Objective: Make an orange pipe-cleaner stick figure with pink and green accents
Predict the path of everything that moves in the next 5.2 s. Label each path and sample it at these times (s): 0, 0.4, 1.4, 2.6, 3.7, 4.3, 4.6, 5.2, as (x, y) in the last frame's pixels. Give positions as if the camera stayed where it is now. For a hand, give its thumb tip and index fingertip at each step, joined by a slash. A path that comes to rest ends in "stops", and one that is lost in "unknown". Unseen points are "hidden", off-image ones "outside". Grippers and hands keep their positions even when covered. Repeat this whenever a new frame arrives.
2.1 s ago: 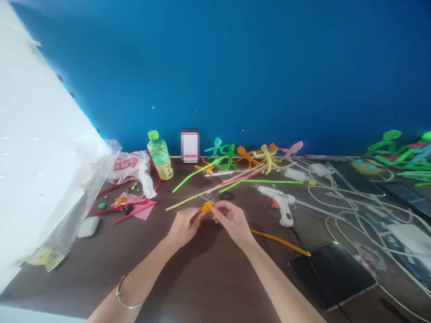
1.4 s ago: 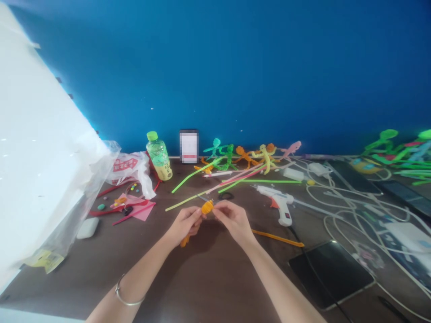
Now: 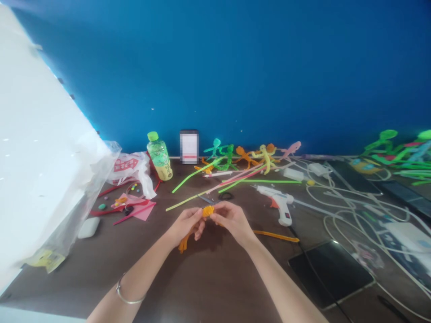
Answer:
orange pipe-cleaner stick figure: (207, 213) (202, 217) (201, 219) (199, 224) (196, 224) (197, 221) (198, 221) (203, 215)
right hand: (211, 216)/(214, 210) (211, 218)/(209, 208) (209, 215)/(209, 209) (208, 217)/(208, 214) (205, 220)/(203, 213) (208, 217)/(206, 212) (210, 216)/(209, 211) (212, 213)/(211, 207)

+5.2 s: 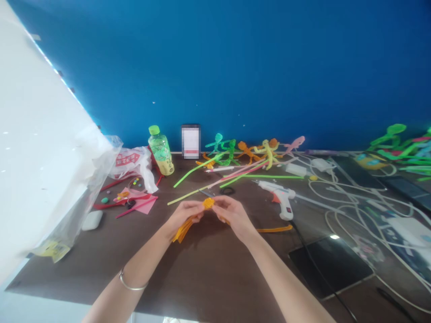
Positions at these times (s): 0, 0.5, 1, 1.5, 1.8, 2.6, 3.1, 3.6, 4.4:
orange pipe-cleaner stick figure: (204, 208) (202, 209) (199, 214) (198, 216) (198, 218) (199, 218) (204, 210) (204, 210) (196, 217)
left hand: (205, 207)/(209, 208) (203, 205)/(207, 202) (201, 209)/(203, 212) (202, 208)/(208, 213) (205, 207)/(206, 222) (205, 206)/(205, 225) (209, 214)/(208, 207) (209, 212)/(207, 215) (202, 204)/(205, 206)
right hand: (214, 207)/(213, 201) (212, 208)/(213, 203) (213, 211)/(214, 209) (212, 212)/(218, 211) (208, 214)/(213, 214) (210, 214)/(214, 214) (211, 210)/(215, 210) (211, 211)/(213, 213) (209, 211)/(210, 207)

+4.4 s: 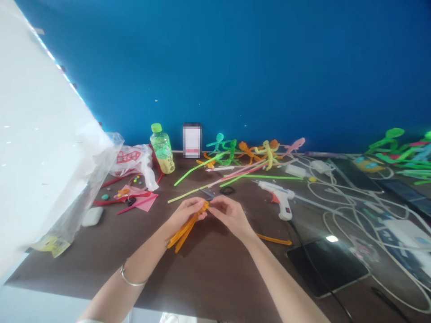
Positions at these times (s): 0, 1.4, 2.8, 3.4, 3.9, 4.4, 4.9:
orange pipe-cleaner stick figure: (197, 215) (203, 208) (196, 211) (199, 211) (181, 202) stops
black-handled scissors: (212, 195) (212, 195) (212, 195) (212, 195) (212, 195) (219, 202) (217, 197)
left hand: (203, 202)/(206, 204) (207, 211)/(210, 201) (197, 199)/(202, 199) (201, 204)/(206, 203) (181, 185)/(184, 185) stops
right hand: (210, 209)/(210, 205) (213, 208)/(212, 209) (208, 225)/(197, 220) (218, 210)/(212, 206) (220, 214)/(211, 210) (228, 207)/(227, 202) (225, 206)/(228, 205)

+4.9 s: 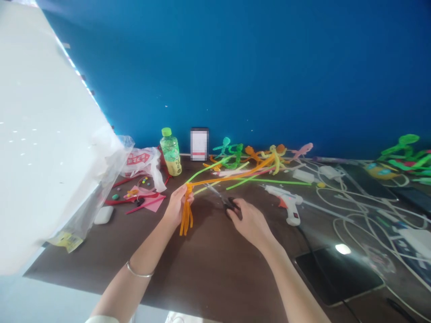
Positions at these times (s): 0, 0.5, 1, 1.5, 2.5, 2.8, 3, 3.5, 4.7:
orange pipe-cleaner stick figure: (187, 203) (195, 211) (200, 221) (200, 216) (206, 225) (212, 211) (214, 210) (216, 209) (208, 208)
black-handled scissors: (224, 200) (218, 209) (214, 209) (222, 198) stops
left hand: (187, 185)/(192, 188) (198, 193)/(201, 193) (206, 200)/(210, 201) (202, 196)/(207, 198) (215, 207)/(219, 207) (217, 212)/(220, 206) (218, 216)/(220, 204) (218, 215)/(219, 204) (213, 206)/(213, 198)
right hand: (232, 210)/(235, 208) (215, 221)/(226, 220) (210, 220)/(222, 220) (219, 207)/(226, 213) (222, 208)/(219, 211) (221, 206)/(220, 211) (222, 206)/(221, 212) (223, 206)/(223, 209) (231, 199)/(229, 202)

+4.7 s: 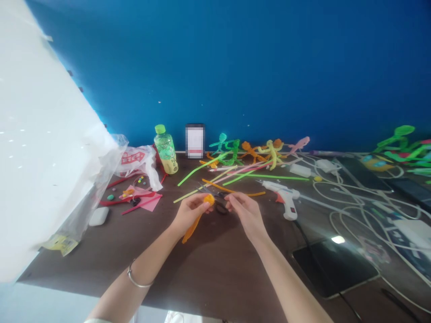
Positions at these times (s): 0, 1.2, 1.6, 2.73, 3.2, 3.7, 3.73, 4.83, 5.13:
orange pipe-cleaner stick figure: (205, 205) (216, 215) (213, 210) (207, 202) (198, 190) (190, 180) (189, 180) (197, 189) (197, 191)
cut length of orange pipe cleaner: (233, 192) (233, 192) (233, 192) (233, 192) (233, 192) (234, 195) (233, 194) (227, 213) (228, 214)
left hand: (209, 204)/(210, 196) (217, 218)/(221, 212) (215, 214)/(218, 205) (208, 201)/(210, 204) unknown
right hand: (228, 196)/(226, 199) (221, 211)/(221, 214) (224, 207)/(221, 207) (208, 209)/(211, 209) (223, 197)/(220, 197) (214, 184)/(213, 186) (214, 184)/(213, 185) (205, 199)/(202, 197) (206, 199)/(201, 198)

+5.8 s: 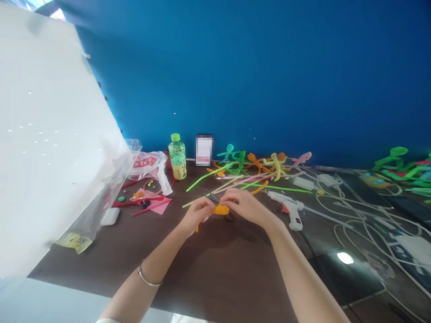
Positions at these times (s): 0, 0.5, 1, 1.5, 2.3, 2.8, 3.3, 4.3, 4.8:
orange pipe-cleaner stick figure: (217, 211) (198, 206) (207, 202) (207, 200) (213, 200) (212, 199) (215, 203) (211, 200) (208, 200)
cut length of orange pipe cleaner: (257, 190) (258, 209) (245, 211) (248, 224) (244, 233) (241, 240) (235, 231) (231, 189) (231, 186)
left hand: (214, 206)/(212, 211) (205, 198)/(206, 202) (205, 198)/(202, 205) (204, 196)/(201, 205) (209, 199)/(208, 208) (209, 199)/(209, 212) (214, 206)/(212, 213) (213, 203)/(214, 199) (212, 201)/(216, 199)
right hand: (224, 201)/(221, 205) (211, 197)/(210, 202) (217, 205)/(206, 206) (208, 201)/(206, 201) (213, 202)/(211, 202) (213, 203)/(213, 205) (214, 207)/(211, 207) (219, 206)/(218, 205) (219, 207)/(216, 206)

